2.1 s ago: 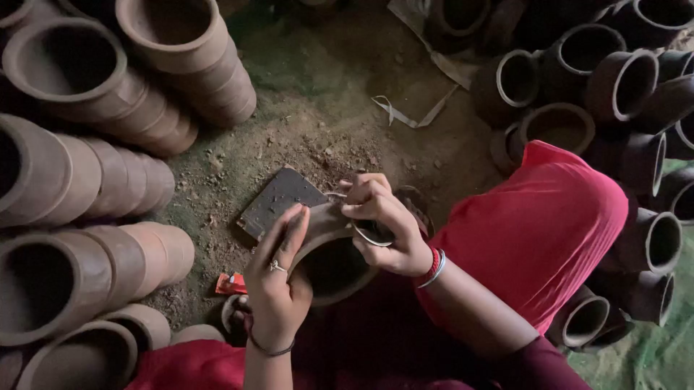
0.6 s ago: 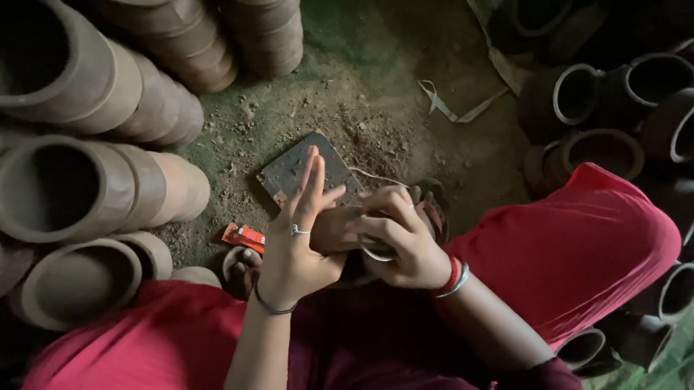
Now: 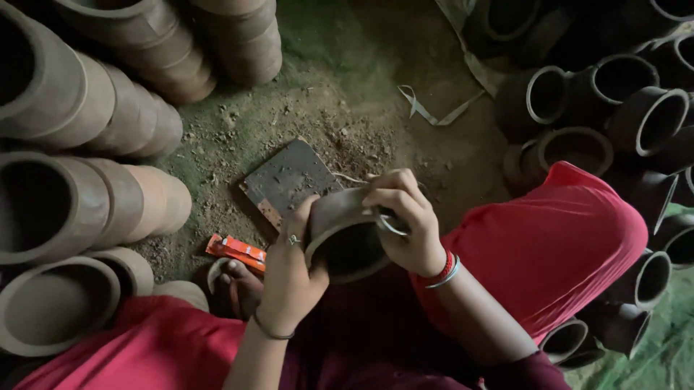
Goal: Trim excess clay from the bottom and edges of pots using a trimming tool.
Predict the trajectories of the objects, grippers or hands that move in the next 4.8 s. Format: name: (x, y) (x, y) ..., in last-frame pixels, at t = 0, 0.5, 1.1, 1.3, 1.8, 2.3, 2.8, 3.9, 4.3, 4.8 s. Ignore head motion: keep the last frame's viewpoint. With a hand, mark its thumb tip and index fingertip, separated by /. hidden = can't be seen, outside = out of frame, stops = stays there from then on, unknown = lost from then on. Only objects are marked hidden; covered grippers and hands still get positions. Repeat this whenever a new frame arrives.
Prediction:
brown clay pot: (349, 233) (340, 228) (348, 230) (350, 228) (339, 246) (332, 240) (341, 225) (320, 212) (331, 233) (334, 228)
metal ring trimming tool: (393, 222) (407, 194) (405, 206) (412, 200) (373, 239) (389, 219) (400, 213) (390, 188) (367, 193) (387, 190)
left hand: (316, 250)/(310, 193) (296, 237)/(294, 191) (311, 252)/(298, 201) (319, 248)/(298, 201) (314, 251)/(321, 199) (297, 228)/(260, 189) (311, 250)/(288, 204) (257, 219)/(298, 191) (279, 233)/(316, 203) (283, 230)/(314, 203)
right hand: (375, 212)/(371, 193) (430, 206)/(402, 168) (403, 225)/(384, 186) (426, 220)/(405, 181) (363, 251)/(351, 210) (370, 235)/(370, 199) (387, 221)/(393, 185) (395, 211)/(393, 153) (368, 215)/(339, 181) (388, 219)/(385, 162)

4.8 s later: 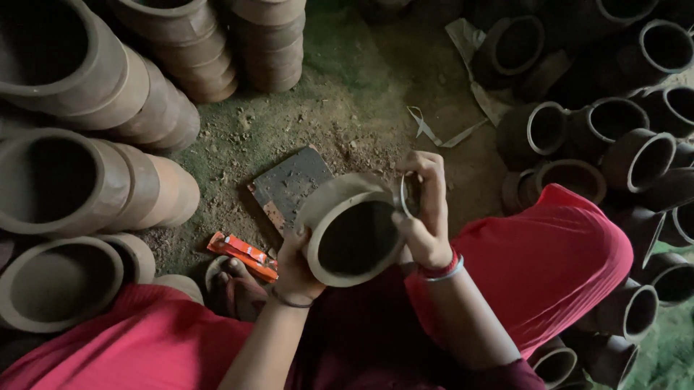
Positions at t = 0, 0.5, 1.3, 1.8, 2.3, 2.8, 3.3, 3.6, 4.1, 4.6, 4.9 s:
brown clay pot: (351, 229) (345, 232) (359, 246) (360, 243) (355, 233) (374, 216) (360, 201) (329, 208) (331, 223) (344, 232) (340, 218)
metal ring trimming tool: (409, 196) (373, 230) (404, 210) (419, 178) (378, 169) (380, 175) (382, 181) (383, 184) (392, 189) (402, 194) (401, 227)
left hand: (301, 226)/(331, 205) (327, 233)/(344, 198) (321, 226)/(355, 219) (308, 221)/(345, 208) (289, 213)/(330, 198) (316, 233)/(343, 213) (381, 232)/(367, 222) (318, 208)/(321, 213) (281, 222)/(303, 203) (279, 219)/(308, 205) (302, 213)/(316, 228)
right hand: (407, 223)/(409, 170) (369, 248)/(363, 202) (405, 234)/(376, 208) (440, 180)/(402, 154) (403, 166)/(368, 154) (406, 169)/(368, 159) (402, 181)/(375, 158) (394, 186)/(386, 157) (382, 190)/(371, 165) (420, 206)/(402, 178) (399, 243)/(418, 184)

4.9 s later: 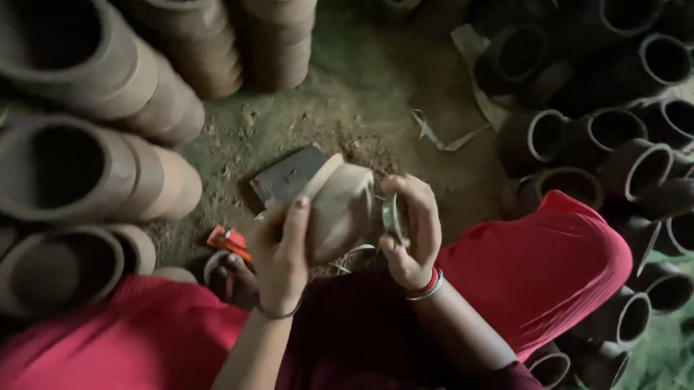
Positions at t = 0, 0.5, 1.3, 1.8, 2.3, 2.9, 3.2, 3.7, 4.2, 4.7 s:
brown clay pot: (334, 209) (321, 219) (324, 211) (323, 214) (321, 215) (319, 217) (311, 208) (331, 212) (363, 222) (355, 223)
metal ring trimming tool: (395, 219) (344, 234) (370, 251) (346, 236) (362, 251) (347, 246) (379, 248) (354, 249) (371, 230) (387, 212)
left hand: (295, 203)/(309, 219) (310, 226)/(325, 243) (299, 215)/(309, 227) (312, 227)/(325, 233) (292, 217)/(301, 224) (281, 212)/(297, 225) (244, 206)/(261, 200) (287, 212)/(303, 228) (358, 237)/(342, 251) (341, 221)/(333, 251)
right hand: (393, 234)/(412, 176) (325, 237)/(340, 199) (350, 262)/(363, 214) (323, 237)/(341, 201) (342, 270)/(351, 225) (326, 248)/(340, 217) (357, 244)/(370, 210) (331, 251)/(342, 222) (393, 184)/(369, 180) (390, 229)/(399, 175)

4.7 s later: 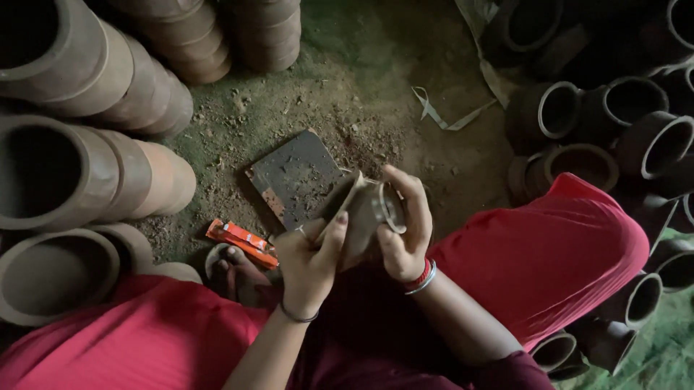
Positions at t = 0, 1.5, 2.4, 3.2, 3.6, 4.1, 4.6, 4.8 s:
brown clay pot: (356, 220) (328, 218) (333, 221) (348, 227) (345, 237) (294, 199) (338, 250) (342, 252)
metal ring trimming tool: (389, 208) (383, 245) (367, 254) (413, 158) (391, 193) (378, 191) (406, 222) (401, 226)
left hand: (341, 217)/(334, 247) (311, 230)/(283, 257) (279, 216)/(289, 255) (284, 225)/(311, 214) (338, 308)/(341, 222) (313, 239)/(314, 201) (290, 294)/(314, 232) (316, 295)/(326, 229)
right hand: (392, 226)/(401, 168) (359, 260)/(378, 202) (334, 279)/(365, 215) (418, 172)/(393, 138) (394, 219)/(365, 173) (385, 209)/(371, 166) (407, 245)/(387, 207) (393, 253)/(379, 219)

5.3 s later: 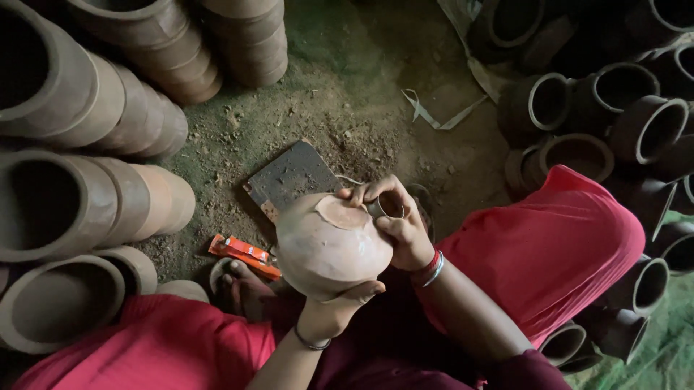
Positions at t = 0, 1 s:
brown clay pot: (333, 246) (343, 257)
metal ring trimming tool: (387, 206) (408, 231)
left hand: (367, 293)/(367, 270) (336, 326)/(342, 227)
right hand: (382, 224)/(372, 200) (397, 255)/(386, 227)

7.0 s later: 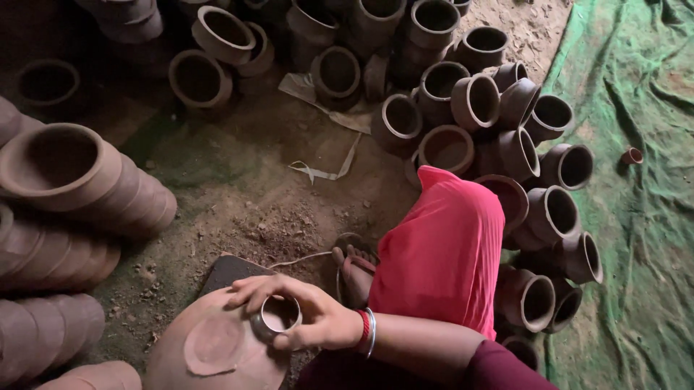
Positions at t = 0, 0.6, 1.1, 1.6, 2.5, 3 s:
brown clay pot: (217, 347) (227, 343) (251, 327) (264, 341) stops
metal ring trimming tool: (276, 314) (286, 325) (313, 312) (312, 322) (317, 322) (311, 310)
right hand: (278, 346)/(255, 311) (290, 349)/(268, 316) (315, 342)/(290, 302) (302, 344)/(289, 314) (309, 349)/(296, 318) (304, 333)/(294, 303)

